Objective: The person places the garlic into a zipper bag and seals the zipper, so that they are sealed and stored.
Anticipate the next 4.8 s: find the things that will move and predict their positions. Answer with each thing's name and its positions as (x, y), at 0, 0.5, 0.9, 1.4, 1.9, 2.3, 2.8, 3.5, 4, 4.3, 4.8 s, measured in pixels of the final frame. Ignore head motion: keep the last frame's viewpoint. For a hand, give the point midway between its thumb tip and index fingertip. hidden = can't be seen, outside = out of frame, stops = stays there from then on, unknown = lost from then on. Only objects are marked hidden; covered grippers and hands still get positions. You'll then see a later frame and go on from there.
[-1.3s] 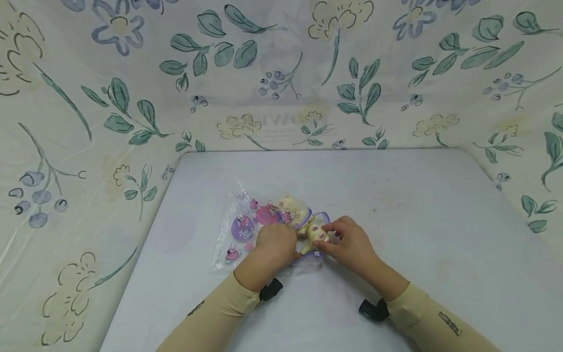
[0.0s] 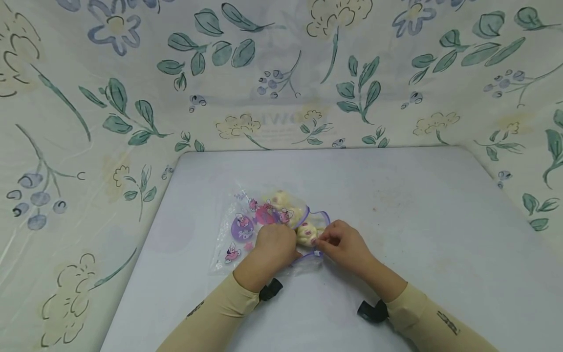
clear printed zipper bag with purple zip: (264, 227) (264, 227) (264, 227) (264, 227) (278, 227) (279, 230) (276, 229) (300, 220) (304, 218) (304, 218) (306, 223)
garlic bulb: (307, 235) (315, 222) (313, 225) (314, 225) (319, 243) (315, 255) (310, 260) (307, 248) (306, 241) (307, 238) (311, 247)
garlic bulb: (286, 205) (286, 205) (286, 205) (286, 205) (305, 212) (306, 218) (306, 217) (335, 217) (338, 217) (338, 217) (341, 221)
left hand: (279, 252) (278, 252) (278, 253) (278, 252) (274, 251) (281, 262) (281, 292) (254, 272) (244, 259) (243, 257) (246, 266)
right hand: (303, 244) (300, 240) (307, 231) (321, 227) (328, 218) (306, 215) (308, 229) (336, 234) (344, 240) (348, 240) (319, 257)

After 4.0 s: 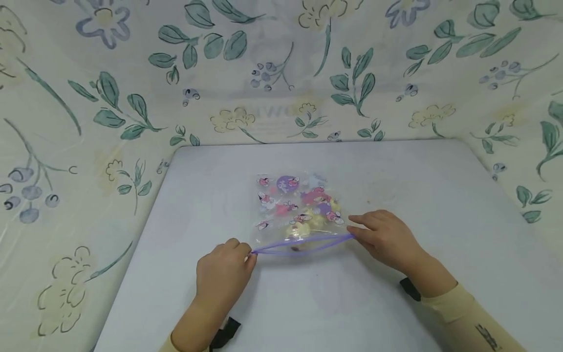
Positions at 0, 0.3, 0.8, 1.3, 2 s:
right hand: (337, 233) (341, 234) (311, 250) (248, 260) (250, 259)

